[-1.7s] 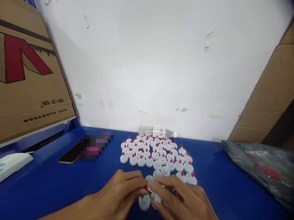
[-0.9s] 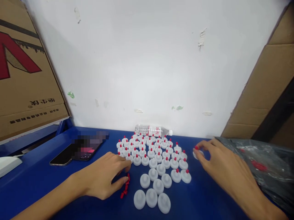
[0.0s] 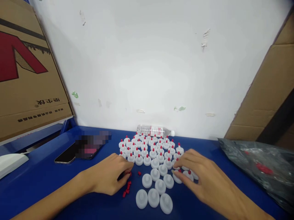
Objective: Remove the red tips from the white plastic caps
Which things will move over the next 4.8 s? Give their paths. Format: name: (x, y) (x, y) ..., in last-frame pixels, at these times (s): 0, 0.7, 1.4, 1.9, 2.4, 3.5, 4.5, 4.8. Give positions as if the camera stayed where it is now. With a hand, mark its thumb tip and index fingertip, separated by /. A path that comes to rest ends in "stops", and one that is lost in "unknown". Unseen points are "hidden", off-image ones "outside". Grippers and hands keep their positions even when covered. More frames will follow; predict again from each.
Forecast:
white plastic cap: (169, 181) (171, 181) (186, 188) (200, 194) (184, 199) (152, 193) (154, 188) (190, 154)
small red tip: hidden (134, 166) (138, 169) (138, 172) (138, 172) (142, 185) (145, 184) (184, 153)
left hand: (126, 175)/(123, 178) (131, 171)/(133, 172) (134, 170)/(138, 171) (135, 173)/(137, 175) (135, 173)/(138, 176) (143, 189)/(148, 181) (138, 185)/(145, 189) (134, 163)/(138, 169)
right hand: (177, 170)/(175, 170) (170, 186)/(168, 182) (174, 173)/(175, 177) (188, 171)/(202, 186) (188, 204)/(185, 194) (152, 202)/(149, 175) (158, 190)/(150, 179) (188, 156)/(183, 151)

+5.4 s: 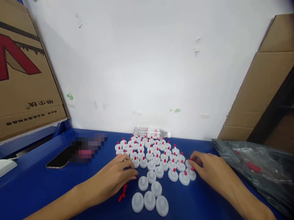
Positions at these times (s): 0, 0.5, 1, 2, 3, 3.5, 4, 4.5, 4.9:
white plastic cap: (159, 172) (159, 172) (162, 172) (150, 187) (147, 195) (149, 194) (154, 192) (172, 172) (166, 176)
small red tip: (136, 177) hidden hidden hidden (139, 193) (138, 194) (140, 192) (165, 171) (164, 170)
left hand: (134, 177)/(140, 178) (133, 178)/(136, 183) (134, 172)/(140, 172) (138, 186)/(144, 187) (138, 192)/(139, 202) (137, 197)/(138, 206) (139, 197)/(140, 205) (137, 203)/(127, 219) (129, 169)/(122, 180)
right hand: (191, 158)/(192, 163) (175, 163)/(171, 162) (162, 178)/(161, 177) (153, 192)/(143, 180) (150, 204)/(145, 194) (150, 209)/(146, 207) (151, 205)/(142, 198) (168, 172)/(165, 171) (164, 171)/(164, 173)

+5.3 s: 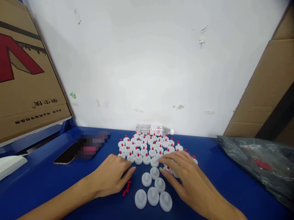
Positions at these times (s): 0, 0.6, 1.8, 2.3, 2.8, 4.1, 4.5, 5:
white plastic cap: (154, 162) (154, 162) (162, 165) (152, 179) (152, 185) (136, 168) stops
white plastic cap: (154, 173) (154, 173) (154, 173) (154, 173) (154, 173) (154, 173) (154, 170) (159, 165)
small red tip: hidden hidden hidden (141, 177) (142, 183) (134, 161) stops
left hand: (134, 168)/(125, 178) (133, 166)/(126, 176) (135, 167)/(139, 169) (138, 178)/(146, 175) (141, 184)/(148, 184) (134, 164)/(131, 168) (133, 179)/(128, 184) (133, 170)/(128, 179)
right hand: (164, 170)/(157, 162) (156, 177)/(151, 160) (163, 170)/(157, 157) (155, 187)/(150, 173) (156, 193)/(148, 194) (153, 190)/(149, 172) (152, 187)/(150, 169) (158, 174)/(154, 162)

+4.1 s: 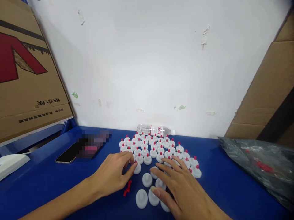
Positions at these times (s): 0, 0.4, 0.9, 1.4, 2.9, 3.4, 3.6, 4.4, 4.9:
white plastic cap: (154, 172) (155, 171) (160, 165) (161, 163) (150, 185) (151, 187) (152, 188) (158, 176) (163, 170)
small red tip: hidden hidden hidden hidden (141, 183) (140, 183) (141, 184) (150, 176) (160, 167)
left hand: (135, 164)/(132, 168) (134, 179)/(129, 184) (135, 169)/(129, 179) (138, 166)/(141, 162) (144, 184)/(147, 184) (143, 185)/(144, 187) (142, 187)/(141, 192) (135, 183)/(138, 191) (133, 189)/(126, 189)
right hand: (153, 190)/(150, 172) (153, 187)/(151, 169) (159, 174)/(155, 162) (169, 170)/(155, 160) (152, 192)/(145, 187) (152, 194)/(148, 176) (153, 196)/(148, 178) (162, 180)/(154, 175) (162, 168)/(160, 168)

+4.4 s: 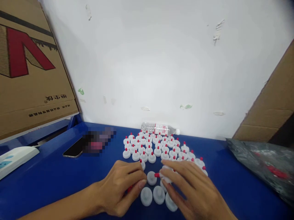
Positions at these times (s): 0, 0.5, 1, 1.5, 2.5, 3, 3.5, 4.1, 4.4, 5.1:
white plastic cap: (166, 175) (170, 169) (163, 166) (160, 167) stops
white plastic cap: (164, 185) (164, 185) (164, 185) (165, 184) (164, 176) (158, 178) (158, 178) (154, 179) (158, 183) (173, 174)
small red tip: (157, 175) (167, 166) (166, 166) (161, 163) stops
small red tip: hidden hidden hidden hidden hidden hidden (151, 176) (147, 180) (153, 176) (165, 169)
left hand: (142, 181)/(144, 189) (138, 186)/(131, 185) (137, 181)/(132, 185) (144, 171)/(142, 169) (142, 174)/(150, 173) (149, 186)/(155, 183) (148, 179)/(153, 176) (144, 177)/(142, 191) (143, 180)/(146, 192) (145, 177)/(155, 173)
right hand: (169, 180)/(161, 173) (169, 167)/(167, 166) (169, 168)/(164, 165) (167, 180)/(166, 182) (169, 180)/(161, 173) (163, 184)/(156, 177) (163, 181)/(153, 168) (160, 187)/(150, 176) (159, 188)/(146, 182) (169, 169)/(165, 168)

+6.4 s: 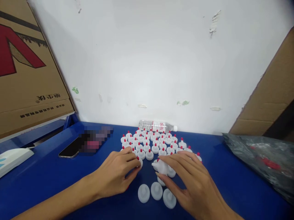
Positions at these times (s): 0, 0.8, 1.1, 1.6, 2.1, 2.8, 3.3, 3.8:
white plastic cap: (161, 166) (160, 170) (158, 176) (156, 180) (155, 185) (147, 177) stops
small red tip: hidden hidden (146, 175) (145, 178) (144, 180) (147, 172) stops
left hand: (138, 166)/(140, 171) (142, 175)/(145, 176) (144, 177)/(150, 173) (145, 182)/(149, 174) (147, 184)/(143, 188) (137, 169)/(140, 172) unknown
right hand: (162, 171)/(159, 160) (162, 173)/(158, 161) (159, 178)/(154, 165) (156, 187)/(154, 170) (153, 192)/(150, 173) (167, 180)/(172, 189) unknown

